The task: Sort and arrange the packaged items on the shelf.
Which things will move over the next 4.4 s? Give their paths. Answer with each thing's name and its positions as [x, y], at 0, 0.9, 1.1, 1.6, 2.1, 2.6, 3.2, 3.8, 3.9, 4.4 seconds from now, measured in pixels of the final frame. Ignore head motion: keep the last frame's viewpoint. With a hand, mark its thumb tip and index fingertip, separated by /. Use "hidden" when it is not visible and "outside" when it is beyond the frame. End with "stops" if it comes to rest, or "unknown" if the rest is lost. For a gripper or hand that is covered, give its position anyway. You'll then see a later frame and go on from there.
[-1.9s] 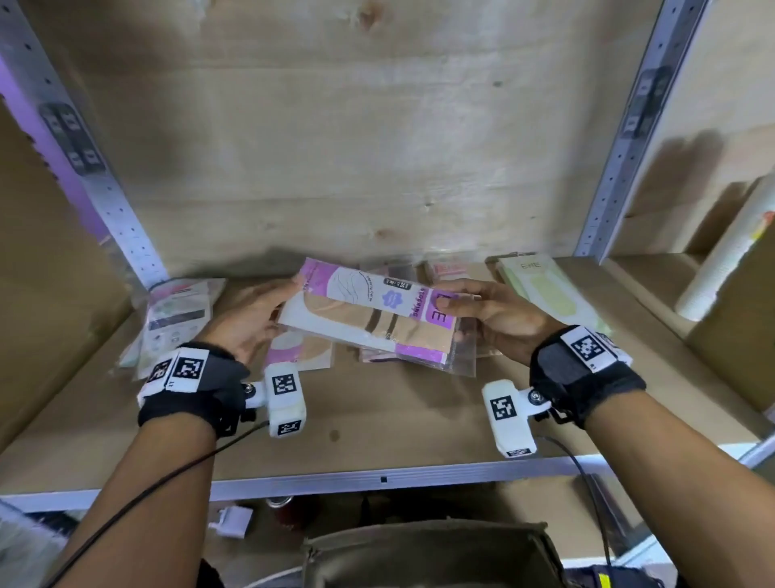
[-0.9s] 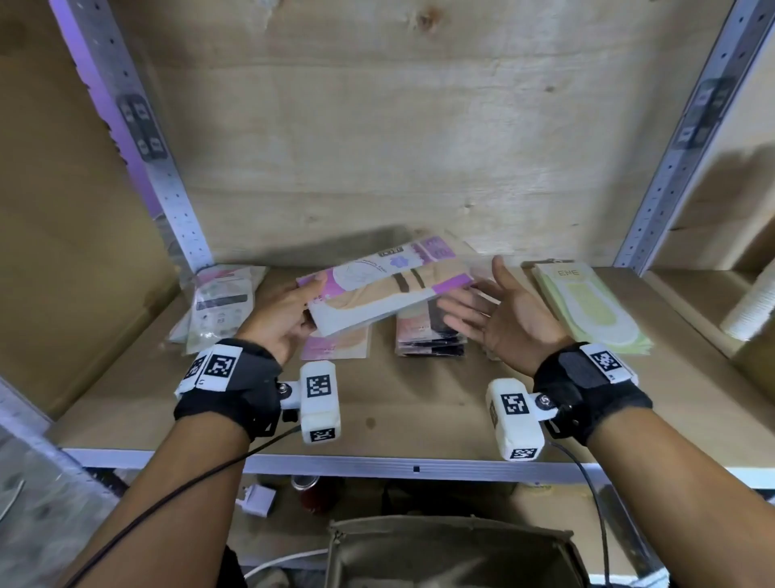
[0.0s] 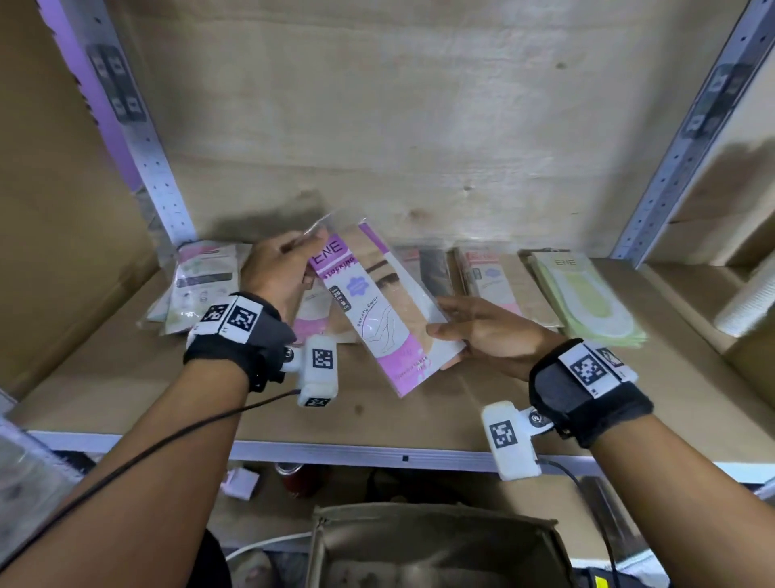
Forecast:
purple-labelled packet of beige socks: [381, 304] [408, 318] [407, 317] [408, 310] [336, 264] [310, 277] [312, 288] [301, 282] stops
left hand: [324, 227]/[327, 247] [307, 239]/[309, 257] [306, 238]/[307, 253] [306, 233]/[310, 254] [321, 265]/[330, 284] [314, 314]/[308, 308] [315, 322]/[304, 313] [294, 289]/[280, 291] [262, 275]/[254, 276] [191, 303]/[182, 313]
right hand: [427, 330]/[406, 316] [463, 329]/[440, 316] [464, 330]/[440, 314] [468, 326]/[445, 308] [366, 296]/[366, 285] [339, 309]/[362, 298] [342, 323]/[362, 300] [342, 318]/[359, 292] [341, 307]/[354, 289] [237, 301]/[241, 299]

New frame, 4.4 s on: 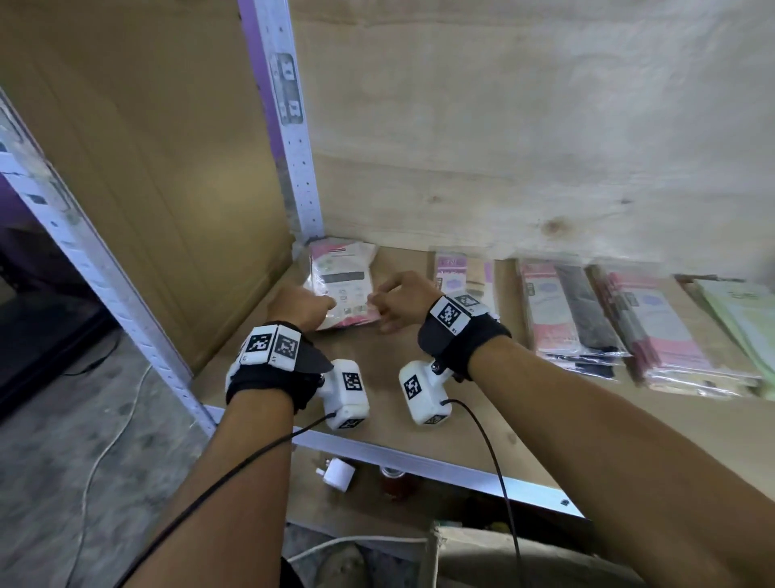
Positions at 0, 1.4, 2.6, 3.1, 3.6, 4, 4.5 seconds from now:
pink-labelled packet of black socks: [343, 285] [559, 333] [605, 353] [593, 281] [576, 280] [569, 300] [585, 288]
left hand: [332, 301]/[320, 308] [547, 299]/[540, 305] [505, 246]/[509, 289] [590, 309]/[574, 307] [568, 314]/[547, 297] [561, 331]/[531, 308] [552, 307]/[528, 301]
right hand: [376, 303]/[382, 303] [624, 342]/[606, 325] [687, 359]/[657, 332] [641, 314]/[644, 293] [610, 317]/[620, 295] [607, 333]/[614, 320] [607, 329]/[617, 315]

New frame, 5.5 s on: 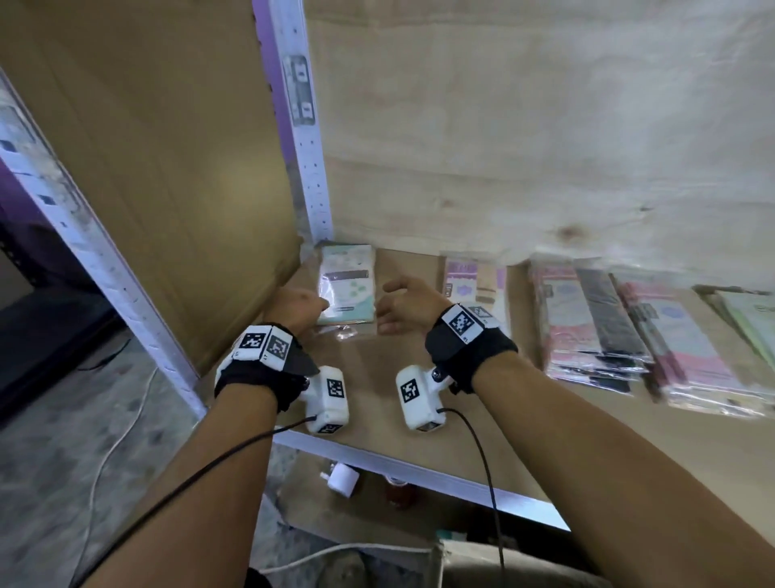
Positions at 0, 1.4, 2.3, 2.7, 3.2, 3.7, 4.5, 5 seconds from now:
blue-labelled packet of fishnet stockings: [346, 285] [662, 322] [668, 387] [639, 379] [623, 368] [559, 279] [477, 292] [474, 304]
left hand: [322, 304]/[325, 309] [638, 307]/[624, 304] [575, 263]/[560, 303] [551, 277]/[563, 301] [493, 247]/[518, 271] [556, 308]/[552, 297] [455, 325]/[449, 308] [453, 329]/[447, 313]
right hand: [386, 311]/[392, 298] [692, 357]/[670, 321] [765, 413]/[738, 395] [737, 415]/[709, 392] [724, 399]/[697, 382] [594, 301]/[607, 294] [491, 328]/[510, 310] [488, 340]/[508, 320]

